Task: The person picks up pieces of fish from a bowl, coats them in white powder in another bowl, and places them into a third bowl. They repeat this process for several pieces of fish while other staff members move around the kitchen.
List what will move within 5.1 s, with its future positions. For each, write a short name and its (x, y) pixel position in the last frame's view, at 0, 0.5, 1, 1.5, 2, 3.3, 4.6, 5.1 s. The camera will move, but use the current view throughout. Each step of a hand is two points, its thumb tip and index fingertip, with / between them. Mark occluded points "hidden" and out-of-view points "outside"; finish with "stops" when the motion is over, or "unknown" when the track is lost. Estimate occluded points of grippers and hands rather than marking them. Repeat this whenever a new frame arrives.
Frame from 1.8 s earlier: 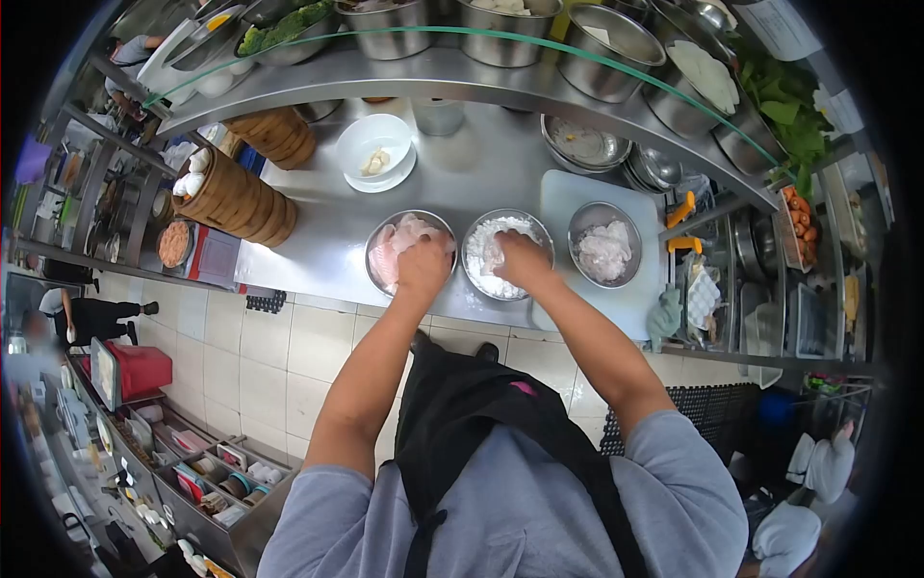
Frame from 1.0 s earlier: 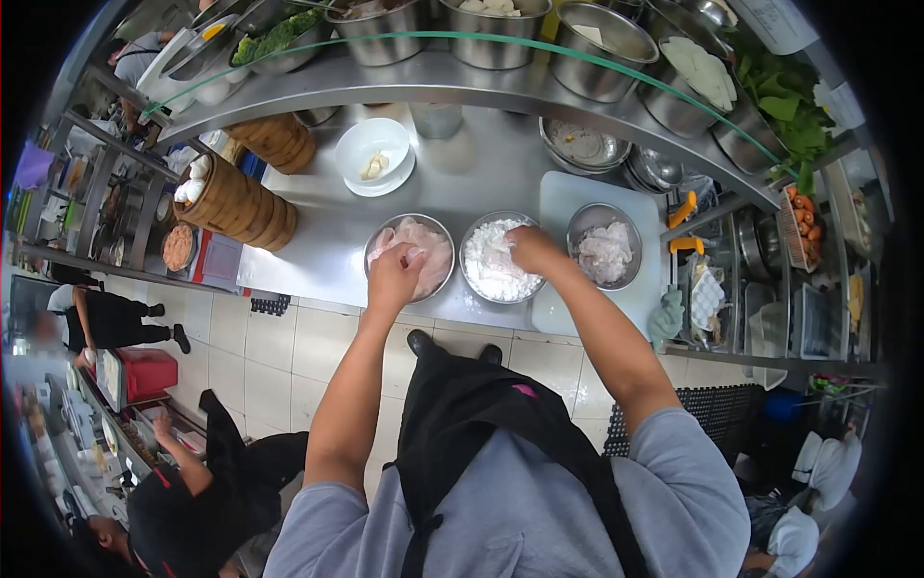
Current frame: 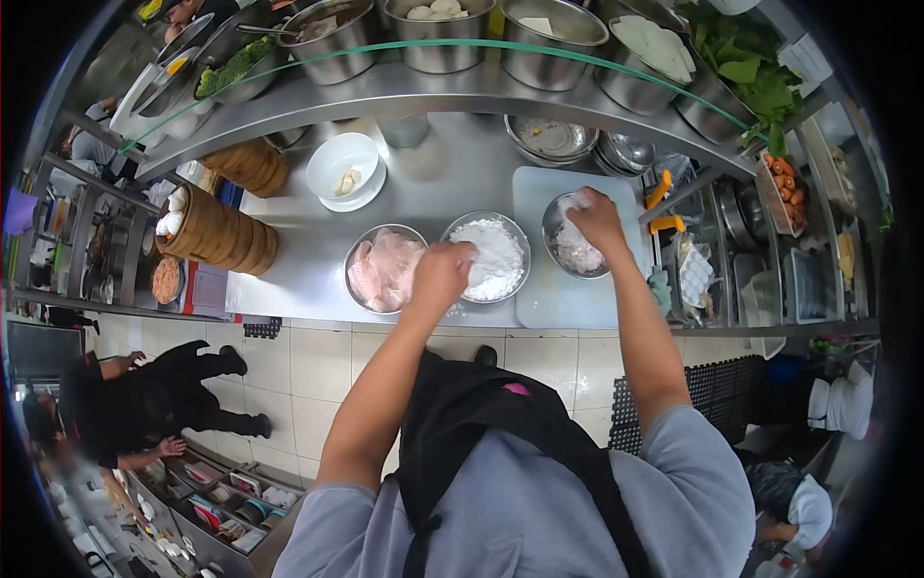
raw fish slice: hidden hidden hidden hidden hidden (376, 259) (478, 252) (472, 255)
left hand: (466, 260)/(473, 247) (400, 267)/(406, 252) (382, 269)/(382, 245) (385, 275)/(386, 245) (387, 275)/(388, 247) (387, 266)/(379, 259) (377, 277)/(380, 263) (380, 284)/(371, 265)
right hand: (566, 208)/(570, 195) (545, 240)/(543, 230) (488, 268)/(472, 251) (489, 268)/(480, 253) (482, 257)/(477, 233) (483, 263)/(468, 248) (487, 255)/(490, 235) (482, 264)/(471, 237)

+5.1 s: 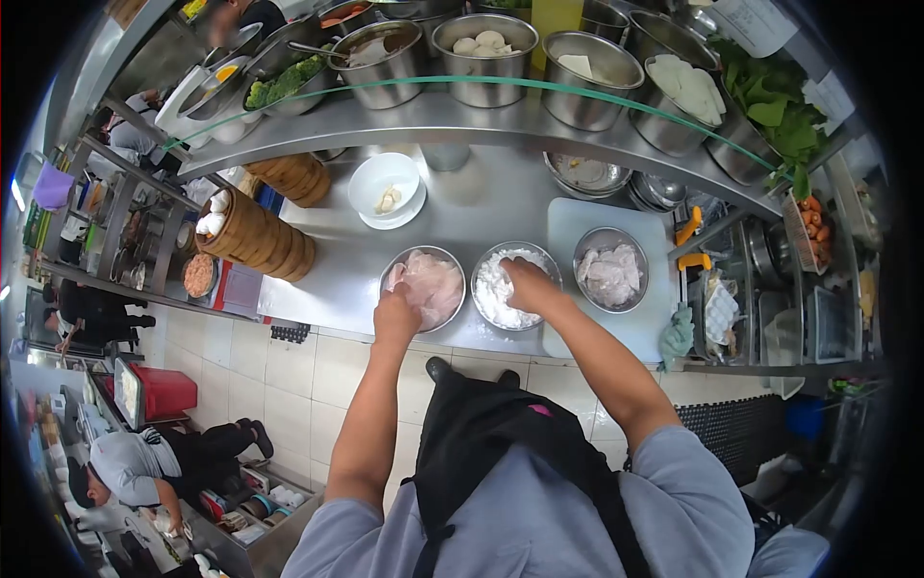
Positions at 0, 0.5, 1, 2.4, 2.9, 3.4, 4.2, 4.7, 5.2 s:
raw fish slice: hidden (403, 296) (399, 292) (502, 294) (505, 281) (519, 277) (511, 281) (515, 278) (598, 259)
left hand: (413, 303)/(406, 284) (407, 298)/(402, 288) (398, 298)/(397, 285) (419, 303)/(422, 294) (427, 296)/(417, 282) (427, 299)/(416, 283) (425, 299)/(417, 283) (414, 289)/(409, 275) (424, 301)/(419, 289)
right hand: (513, 291)/(504, 264) (523, 283)/(520, 266) (524, 283)/(517, 269) (520, 297)/(506, 279) (520, 292)/(512, 271) (524, 288)/(517, 270) (523, 291)/(515, 273) (527, 284)/(516, 265) (612, 260)/(607, 241)

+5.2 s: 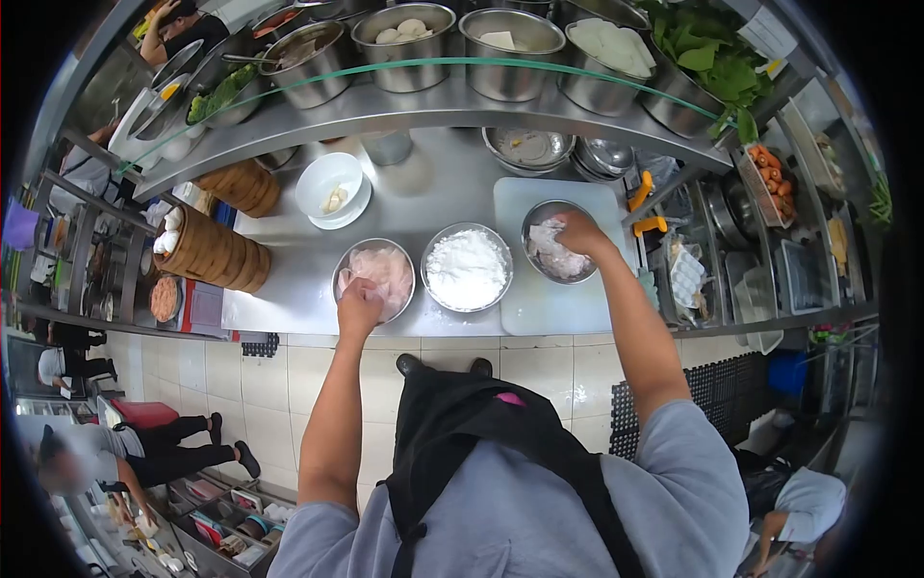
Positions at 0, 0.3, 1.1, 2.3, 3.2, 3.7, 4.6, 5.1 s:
raw fish slice: (370, 290) (432, 273) (458, 262) (460, 256) (557, 238) hidden hidden hidden
raw fish slice: hidden hidden hidden hidden (405, 260) (454, 275) (463, 262) (474, 241)
left hand: (377, 294)/(370, 283) (420, 276)/(425, 263) (359, 292)/(358, 278) (381, 274)/(382, 258) (398, 257)/(399, 244) (395, 276)/(395, 267) (378, 283)/(379, 276) (398, 270)/(395, 257)
right hand: (562, 232)/(555, 214) (539, 228)/(537, 211) (470, 281)/(455, 250) (466, 262)/(456, 243) (569, 243)/(564, 222) (472, 255)/(471, 230) (469, 274)/(457, 257) (481, 238)/(474, 225)

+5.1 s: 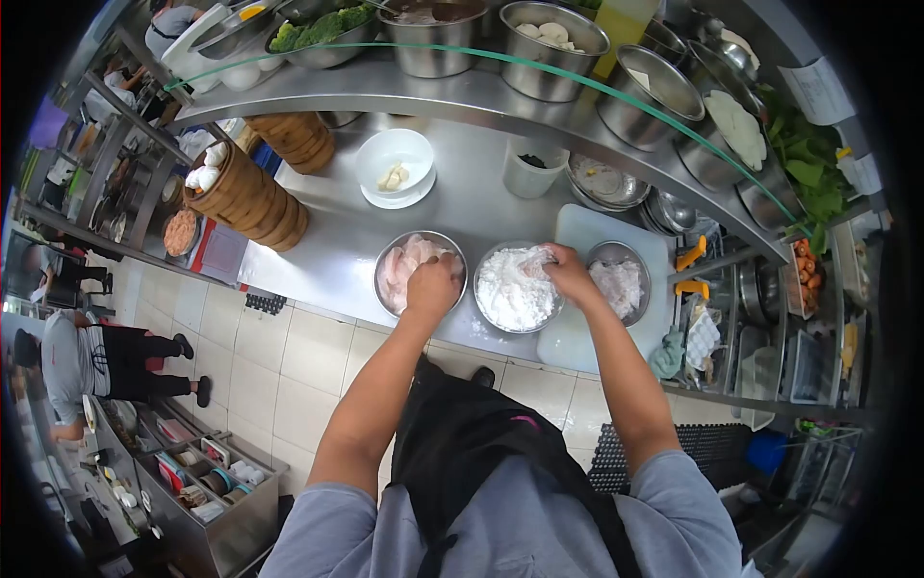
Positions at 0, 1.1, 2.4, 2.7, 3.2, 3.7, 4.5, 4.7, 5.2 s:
raw fish slice: (437, 260) (521, 270) (594, 280) (609, 277) hidden hidden hidden hidden hidden
raw fish slice: hidden hidden (420, 270) (518, 289) (502, 298) (512, 284) (514, 271) (502, 284) (516, 285)
left hand: (452, 272)/(451, 257) (451, 274)/(451, 256) (427, 275)/(425, 260) (512, 288)/(517, 275) (451, 289)/(455, 275) (441, 276)/(439, 253) stops
right hand: (542, 261)/(537, 245) (527, 278)/(528, 255) (604, 284)/(605, 259) (614, 281)/(619, 257) (512, 288)/(521, 263) (521, 294)/(510, 269) (524, 281)/(510, 265) (511, 292)/(499, 272) (518, 300)/(512, 281)

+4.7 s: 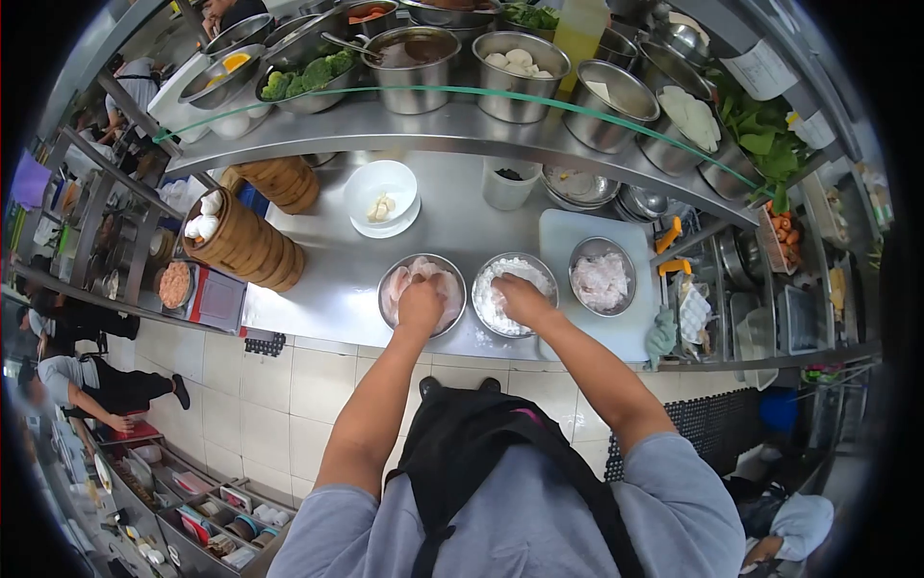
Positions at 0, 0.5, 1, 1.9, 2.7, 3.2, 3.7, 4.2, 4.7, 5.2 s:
raw fish slice: (498, 293) (511, 292) (591, 269) hidden hidden hidden hidden hidden hidden hidden
raw fish slice: hidden hidden (425, 271) (502, 289) (504, 290) (504, 288) (515, 282) (508, 295) (591, 255) hidden
raw fish slice: hidden hidden hidden hidden hidden hidden hidden (411, 287) (504, 289) (507, 302)
left hand: (443, 293)/(439, 275) (440, 290)/(437, 275) (440, 286)/(439, 276) (484, 306)/(494, 291) (449, 299)/(449, 290) (443, 297)/(444, 289) (423, 302)/(426, 288) (419, 296)/(419, 284) (497, 291)/(505, 280) (434, 283)/(423, 268)
right hand: (508, 298)/(494, 283) (515, 306)/(506, 289) (598, 273)/(594, 255) (513, 287)/(520, 264) (512, 299)/(504, 273) (511, 294)/(500, 278) (520, 291)/(509, 269) (513, 306)/(500, 287) (596, 256)/(597, 236) (527, 293)/(518, 274)

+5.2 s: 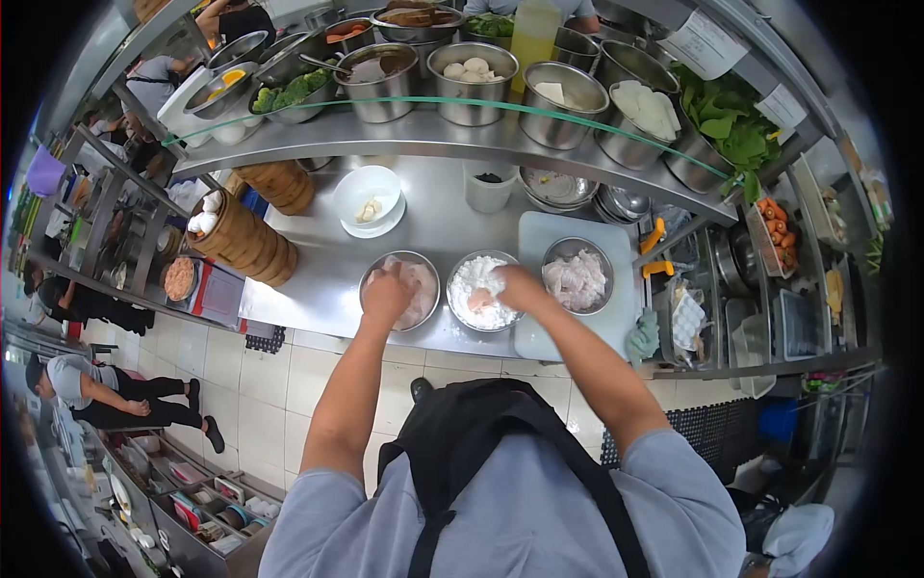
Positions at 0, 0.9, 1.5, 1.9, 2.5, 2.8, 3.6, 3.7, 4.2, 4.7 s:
raw fish slice: (481, 299) (481, 285) (482, 292) (489, 288) (502, 275) (565, 247) hidden hidden hidden hidden
raw fish slice: hidden hidden hidden hidden (388, 278) (406, 276) (482, 278) (489, 274) (487, 277) (497, 280)
left hand: (410, 278)/(400, 265) (409, 278)/(405, 273) (403, 286)/(395, 278) (404, 287)/(398, 278) (403, 289)/(398, 279) (417, 279)/(412, 268) (419, 301)/(427, 293) (408, 308)/(417, 300) (382, 300)/(386, 289) (410, 291)/(409, 283)
right hand: (500, 291)/(493, 272) (484, 293)/(483, 276) (490, 299)/(481, 288) (500, 292)/(487, 273) (509, 280)/(497, 267) (572, 245)/(573, 231) (485, 285)/(484, 262) (490, 281)/(488, 257) (489, 278)/(486, 259) (495, 286)/(495, 268)

